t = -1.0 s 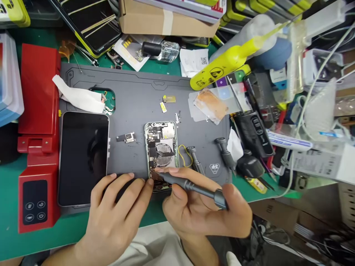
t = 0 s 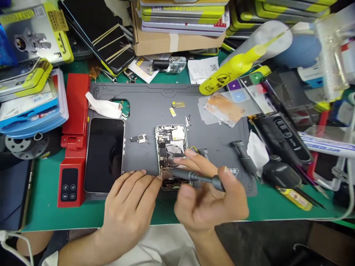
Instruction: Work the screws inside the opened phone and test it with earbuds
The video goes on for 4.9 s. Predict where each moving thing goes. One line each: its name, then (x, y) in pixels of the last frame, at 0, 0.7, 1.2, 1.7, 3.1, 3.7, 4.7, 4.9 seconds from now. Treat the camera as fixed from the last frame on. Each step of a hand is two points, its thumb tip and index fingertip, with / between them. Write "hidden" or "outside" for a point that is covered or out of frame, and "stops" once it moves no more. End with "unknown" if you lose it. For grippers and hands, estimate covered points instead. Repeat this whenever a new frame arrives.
gray precision screwdriver: (194, 178) (212, 169) (190, 177) (197, 176) (210, 169) stops
left hand: (149, 188)/(161, 178) (149, 179)/(155, 183) (151, 179)/(154, 186) (160, 177)/(155, 181) (163, 177)/(157, 178) (136, 163)/(133, 164) (127, 162)/(138, 154) (124, 160)/(137, 154)
right hand: (175, 180)/(219, 171) (188, 170)/(246, 157) (172, 174)/(195, 172) (187, 179)/(224, 167) (204, 181)/(217, 153) (208, 179)/(220, 152) (208, 176)/(223, 151) (208, 177)/(223, 151)

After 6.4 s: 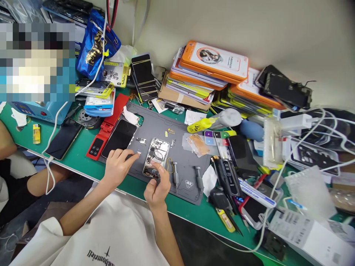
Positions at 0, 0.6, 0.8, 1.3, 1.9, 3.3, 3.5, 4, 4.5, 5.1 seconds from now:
gray precision screwdriver: (155, 174) (164, 170) (170, 173) (165, 172) (164, 172) (174, 172) (174, 172) (174, 172) (175, 173) (180, 173)
left hand: (133, 156)/(138, 155) (144, 169)/(145, 168) (143, 168)/(143, 168) (140, 167)/(140, 171) (145, 169)/(147, 168) (140, 164)/(141, 164) (146, 167)/(147, 168) (144, 167)/(148, 169) (145, 168)/(147, 171) (138, 160)/(136, 161)
right hand: (153, 177)/(157, 168) (158, 171)/(174, 163) (162, 173)/(180, 168) (158, 172)/(170, 167) (158, 175)/(173, 167) (170, 174)/(186, 167) (171, 174)/(187, 167) (171, 174)/(186, 167) (174, 174)/(189, 168) (178, 174)/(193, 168)

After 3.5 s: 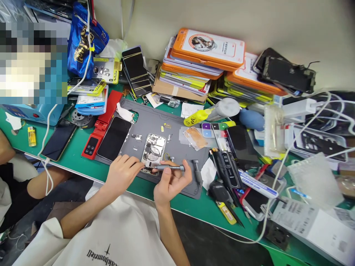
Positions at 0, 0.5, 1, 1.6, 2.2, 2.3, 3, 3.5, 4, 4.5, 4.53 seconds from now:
gray precision screwdriver: (170, 168) (169, 168) (171, 168) (175, 168) (175, 167) (175, 166) (176, 167) (164, 167) (158, 161) (151, 161) (152, 159)
left hand: (142, 164)/(143, 165) (140, 164)/(144, 166) (141, 165)/(143, 168) (134, 158)/(132, 159) (131, 152)/(132, 152) (131, 152)/(133, 152) (124, 150)/(128, 150) (143, 171)/(145, 164) (141, 170)/(146, 163) stops
right hand: (166, 170)/(182, 161) (167, 169)/(181, 162) (169, 170)/(184, 162) (174, 169)/(188, 162) (173, 168)/(187, 161) (174, 168)/(187, 161) (173, 168)/(190, 161) (156, 166)/(173, 163) (154, 164)/(165, 155) (149, 162)/(153, 151) (149, 162)/(153, 151)

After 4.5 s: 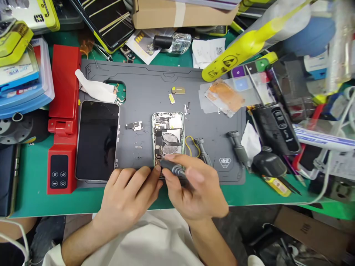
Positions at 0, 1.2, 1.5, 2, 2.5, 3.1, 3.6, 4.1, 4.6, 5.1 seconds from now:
gray precision screwdriver: (176, 170) (248, 186) (193, 168) (180, 170) (180, 165) (236, 148) (210, 153) stops
gray precision screwdriver: (203, 152) (203, 152) (203, 152) (203, 152) (203, 152) (203, 152) (207, 156) (222, 193) (202, 183) (188, 188)
left hand: (154, 180)/(157, 173) (148, 173)/(156, 174) (149, 172)/(157, 171) (151, 172)/(157, 171) (150, 172)/(157, 171) (148, 174)/(151, 185) (141, 187)/(143, 201) (145, 182)/(146, 195) stops
right hand: (169, 171)/(185, 162) (233, 182)/(294, 164) (177, 162)/(176, 156) (167, 162)/(162, 160) (166, 160)/(160, 157) (231, 145)/(230, 128) (203, 154)/(207, 153) (187, 181)/(263, 196) (183, 177)/(227, 179) (178, 190)/(214, 197)

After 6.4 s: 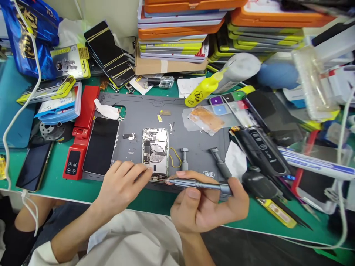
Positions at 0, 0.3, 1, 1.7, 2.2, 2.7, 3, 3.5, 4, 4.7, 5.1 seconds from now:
gray precision screwdriver: (200, 185) (204, 188) (204, 188) (201, 185) (203, 186) (232, 198) (215, 186) (161, 177) (158, 176) (150, 179) (151, 179)
left hand: (144, 172)/(152, 169) (146, 169)/(151, 168) (127, 170)/(129, 173) (123, 172)/(131, 168) (114, 169)/(119, 167) (128, 176)/(124, 179) (127, 175)/(124, 178) (116, 167)/(119, 165) (117, 167)/(118, 166) (117, 168)/(118, 167) (117, 171)/(118, 171)
right hand: (185, 187)/(232, 185) (185, 188)/(236, 184) (184, 186)/(236, 184) (183, 184)/(231, 180) (187, 184)/(231, 180) (212, 190)/(283, 197) (192, 181)/(255, 185) (154, 177)/(170, 171) (154, 177)/(167, 173) (146, 180)/(150, 178) (149, 179)/(151, 177)

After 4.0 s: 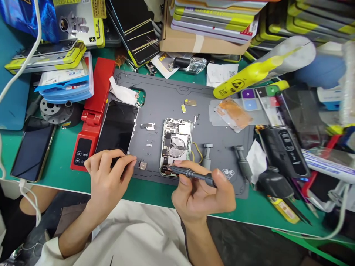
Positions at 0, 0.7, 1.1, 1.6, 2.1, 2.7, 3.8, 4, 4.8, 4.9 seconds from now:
gray precision screwdriver: (191, 174) (180, 175) (181, 176) (180, 177) (184, 178) (202, 176) (198, 179) (192, 180) (204, 180) (219, 184)
left hand: (130, 159)/(133, 158) (131, 160)/(134, 159) (131, 163)/(135, 164) (134, 165)/(138, 167) (148, 167)/(152, 168) (159, 168)/(161, 165) (146, 169)/(150, 174) (148, 170)/(151, 174) (158, 168)/(157, 171) (160, 171)/(162, 172)
right hand: (177, 173)/(216, 173) (165, 175)/(193, 177) (169, 173)/(194, 176) (170, 177)/(195, 181) (177, 180)/(204, 182) (180, 174)/(233, 172) (188, 177)/(223, 183) (174, 174)/(208, 183) (183, 175)/(237, 183) (194, 179)/(258, 187)

